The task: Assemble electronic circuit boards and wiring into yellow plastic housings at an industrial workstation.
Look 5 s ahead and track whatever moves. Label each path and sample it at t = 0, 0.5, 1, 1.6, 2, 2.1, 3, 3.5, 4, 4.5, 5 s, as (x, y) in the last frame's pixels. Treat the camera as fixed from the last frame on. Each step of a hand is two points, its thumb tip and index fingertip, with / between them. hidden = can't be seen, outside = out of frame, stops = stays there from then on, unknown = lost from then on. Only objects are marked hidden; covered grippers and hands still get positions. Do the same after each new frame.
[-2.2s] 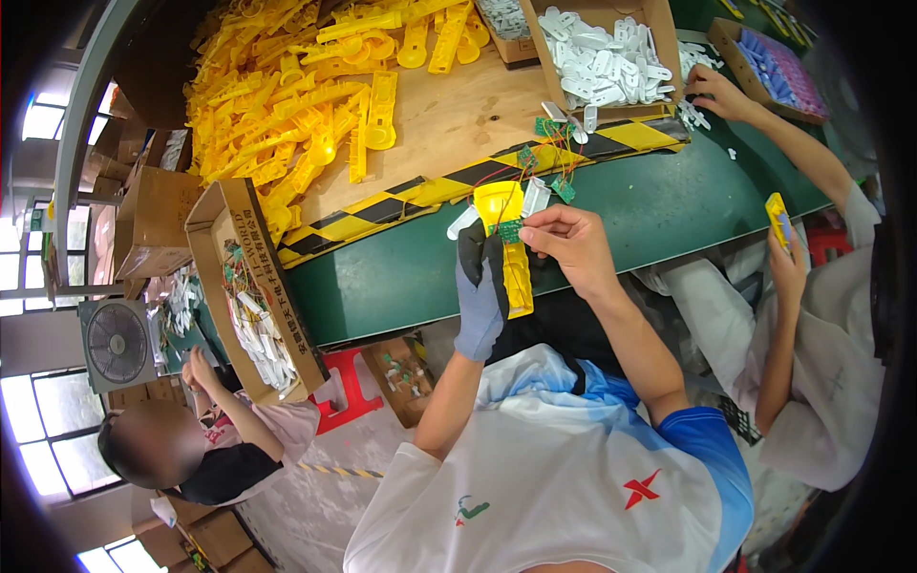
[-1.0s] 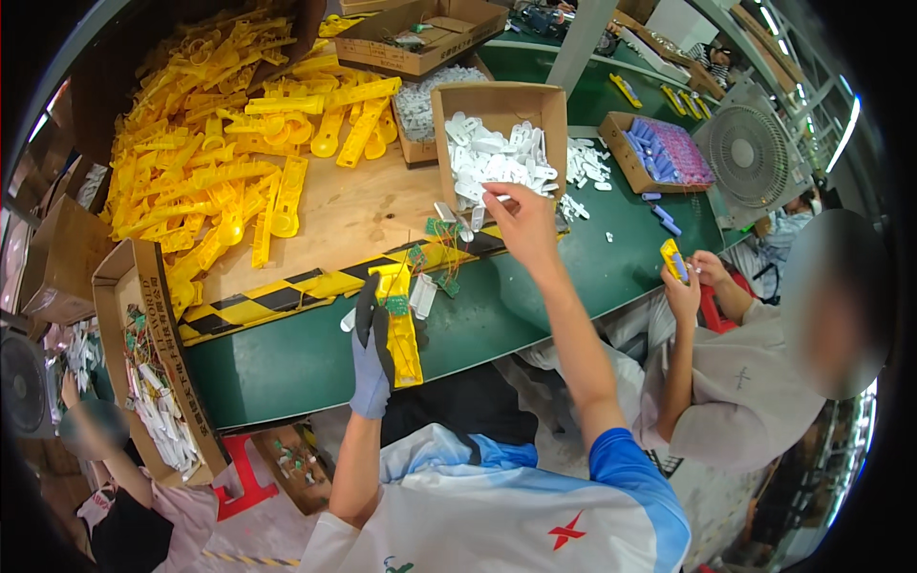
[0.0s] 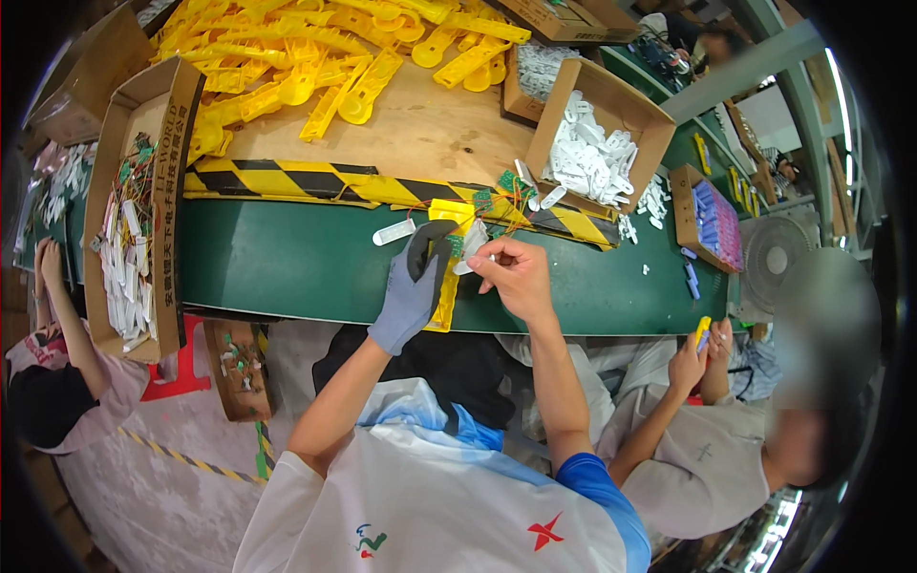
yellow plastic housing: (449, 264) (452, 264) (451, 262) (444, 262) (446, 265) (444, 264) (627, 279) (641, 292) hidden hidden hidden
yellow plastic housing: (370, 86) (370, 86) (370, 86) (370, 86) (370, 86) (370, 86) (370, 86) (370, 86) (374, 79) (403, 126) (414, 226)
green circuit board with wires: (453, 245) (459, 245) (458, 243) (450, 245) (454, 253) (453, 251) (631, 275) (644, 275) hidden hidden hidden
green circuit board with wires: hidden hidden hidden hidden hidden hidden hidden (482, 245) (508, 200) (547, 247) hidden
small white plastic cover: (467, 264) (476, 261) (469, 245) (461, 249) (462, 255) (460, 253) hidden hidden hidden hidden hidden
left hand: (444, 247)/(448, 228) (449, 252)/(454, 232) (446, 254)/(449, 230) (447, 257)/(447, 238) (447, 264)/(448, 243) (445, 263)/(446, 242) (518, 252)/(532, 203) (438, 255)/(459, 224) (361, 106)/(354, 77) (354, 138)/(349, 97) (348, 236)/(350, 195)
right hand: (472, 259)/(474, 262) (467, 252)/(470, 253) (453, 261)/(464, 233) (458, 266)/(464, 236) (461, 269)/(461, 240) (460, 268)/(460, 241) (616, 287)/(642, 271) (495, 198)/(500, 200) (554, 185)/(549, 174) (559, 212)/(547, 212) (516, 236)/(521, 245)

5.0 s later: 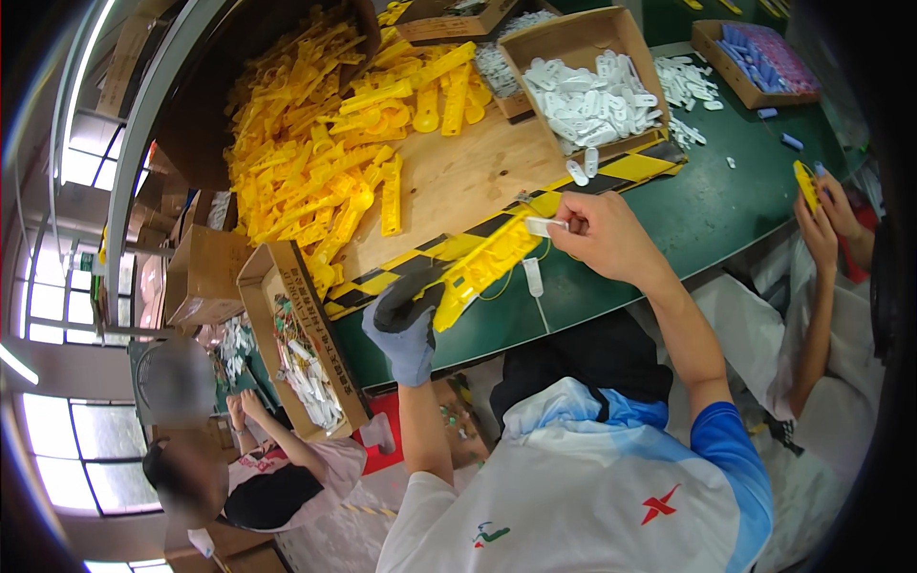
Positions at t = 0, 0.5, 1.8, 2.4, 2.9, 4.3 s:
yellow plastic housing: (480, 266) (493, 316) (433, 271) (389, 270) (474, 295) (523, 294)
green circuit board with wires: hidden hidden (530, 327) (530, 317) (535, 295) (527, 275)
left hand: (436, 299)/(417, 274) (455, 352)/(423, 344) (451, 277)/(448, 250) (434, 298)/(396, 272) (510, 315)/(488, 291) (504, 290)/(528, 288)
right hand: (556, 230)/(571, 232) (562, 260)/(534, 257) (525, 316)/(516, 299) (539, 307)/(537, 314) (536, 289)/(540, 309) (535, 268)/(536, 271)

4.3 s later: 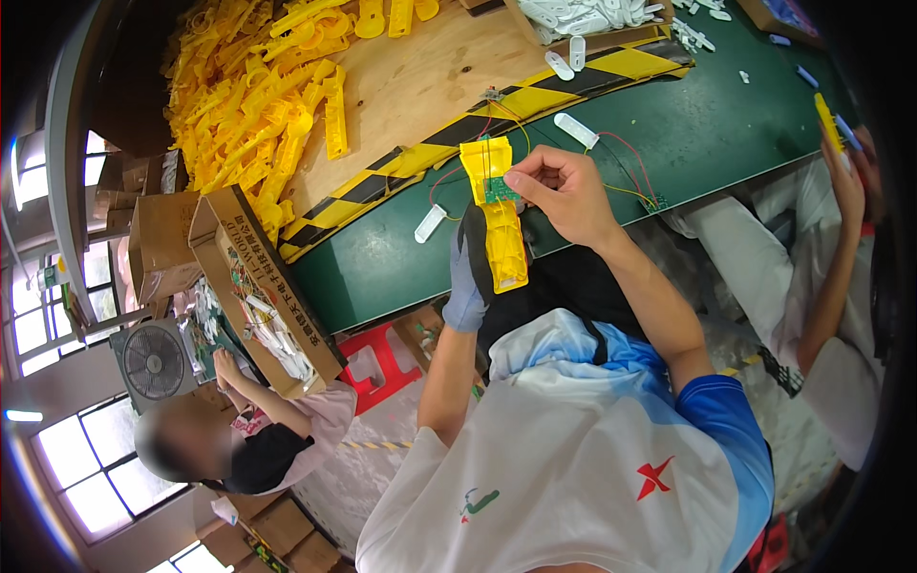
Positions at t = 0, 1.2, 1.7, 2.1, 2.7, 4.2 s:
yellow plastic housing: (497, 212) (507, 215) (502, 206) (512, 200) (511, 199) (529, 196)
green circuit board with wires: (500, 189) (500, 194) (496, 183) (505, 180) (509, 182) (523, 176)
small white plastic cover: (577, 53) (577, 53) (589, 52) (542, 166) (524, 181) (537, 178)
left hand: (474, 209)/(504, 204) (480, 214)/(489, 198) (484, 194)/(453, 162) (502, 189)/(462, 157) (505, 191)/(486, 164) (527, 190)/(511, 168)
right hand: (509, 180)/(512, 183) (516, 185)/(524, 179) (581, 60)/(597, 59) (542, 165)/(538, 142) (536, 197)/(538, 195) (547, 200)/(533, 159)

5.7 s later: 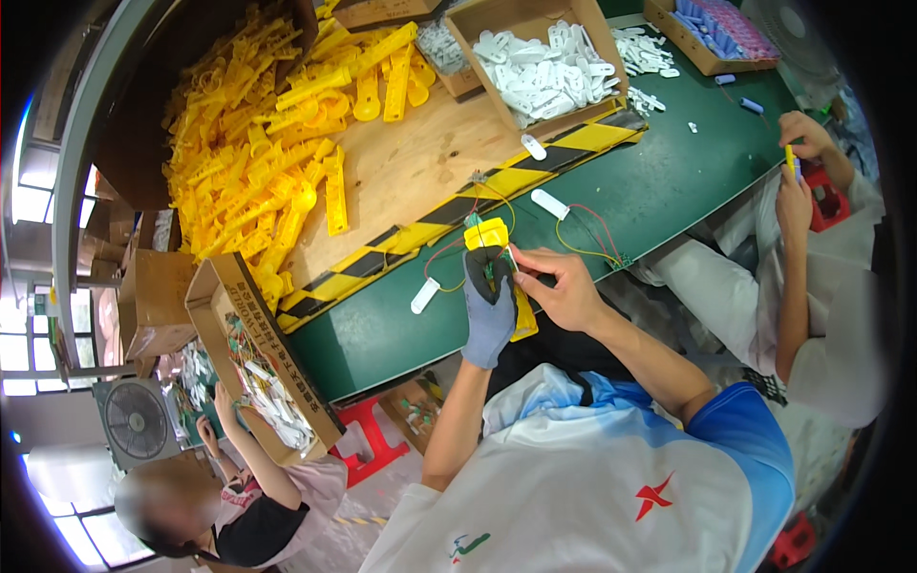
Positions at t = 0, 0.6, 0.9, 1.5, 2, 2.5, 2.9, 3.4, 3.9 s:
yellow plastic housing: (502, 275) (504, 281) (505, 283) (507, 286) (484, 265) (637, 155) (673, 125) (683, 138) (683, 138)
yellow plastic housing: (335, 191) (335, 191) (335, 191) (335, 191) (335, 191) (335, 191) (334, 209) (439, 237) (493, 256)
green circuit board with wires: (500, 259) (504, 261) (505, 262) (494, 257) (482, 252) (637, 142) (671, 113) (677, 119) (677, 119)
green circuit board with wires: (618, 261) (618, 261) (618, 261) (618, 261) (618, 261) (618, 261) (618, 261) (584, 241) (571, 271)
left hand: (503, 267)/(497, 252) (500, 267)/(494, 252) (507, 262)/(499, 242) (520, 263)/(510, 249) (503, 264)/(462, 225) (425, 232)/(379, 208) (341, 236)/(325, 233) (439, 292)/(408, 261) (517, 284)/(483, 256)
right hand: (520, 278)/(510, 247) (520, 273)/(511, 245) (526, 272)/(516, 243) (535, 274)/(522, 247) (516, 305)/(523, 257) (641, 202)/(651, 185) (647, 161)/(659, 152) (544, 236)/(548, 227) (545, 273)/(540, 262)

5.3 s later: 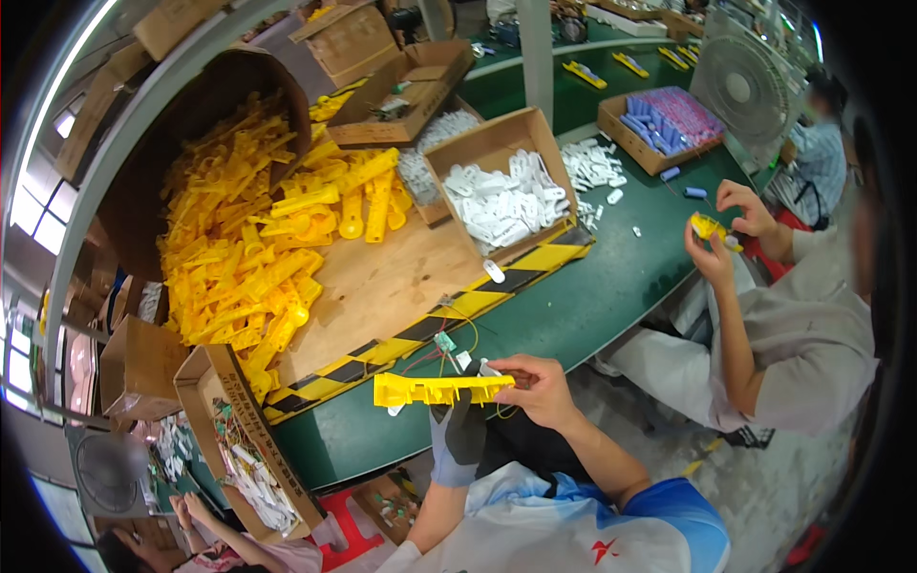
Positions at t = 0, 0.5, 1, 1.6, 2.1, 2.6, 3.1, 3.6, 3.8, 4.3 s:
yellow plastic housing: (441, 388) (454, 383) (374, 360) (467, 363) (459, 368) (456, 375) (451, 389) (457, 387) (463, 386) (455, 387)
green circuit board with wires: hidden hidden (532, 397) (485, 361) (475, 371) (481, 381) (463, 378) (462, 376) (467, 375) (454, 377)
left hand: (465, 390)/(448, 367) (477, 397)/(432, 378) (400, 373)/(356, 363) (473, 379)/(449, 344) (467, 372)/(446, 351) (475, 392)/(442, 368) (434, 395)/(445, 371) (442, 389)/(450, 369) (447, 393)/(454, 373) (445, 386)/(454, 380)
right hand: (496, 391)/(492, 363) (508, 396)/(505, 373) (527, 413)/(516, 386) (483, 357)/(474, 358) (486, 374)/(482, 364) (487, 384)/(487, 376) (475, 376)/(472, 369) (476, 374)/(474, 369) (479, 373)/(478, 368) (467, 374)/(461, 361)

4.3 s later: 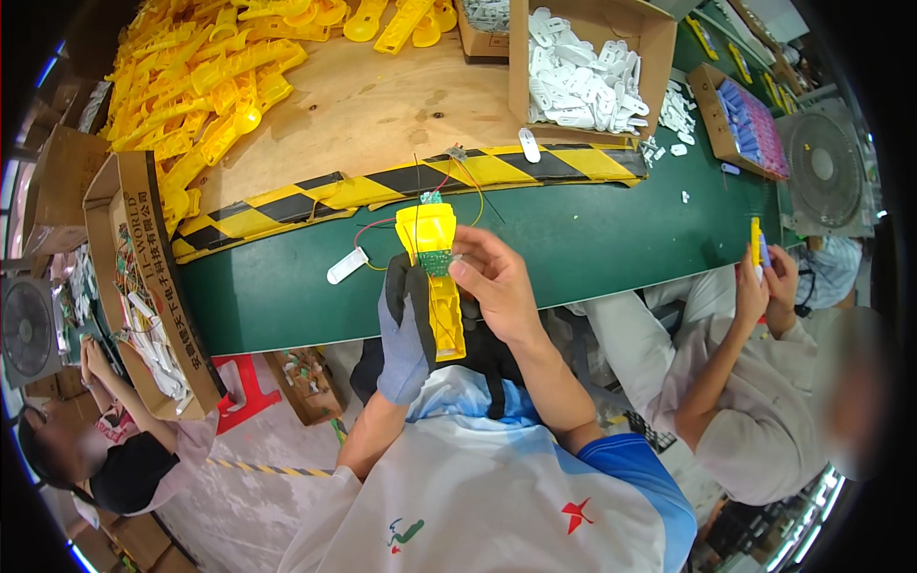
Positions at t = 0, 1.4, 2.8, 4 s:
yellow plastic housing: (436, 279) (456, 263) (453, 239) (456, 243)
green circuit board with wires: (436, 262) (455, 249) (454, 226) (461, 232)
small white plastic cover: (529, 145) (533, 145) (473, 226) (471, 230)
left hand: (417, 269)/(429, 264) (455, 258)/(444, 223) (457, 238)/(444, 206) (463, 250)/(457, 220)
right hand: (452, 264)/(447, 241) (537, 156)/(544, 148) (477, 251)/(476, 220) (476, 250)/(469, 218)

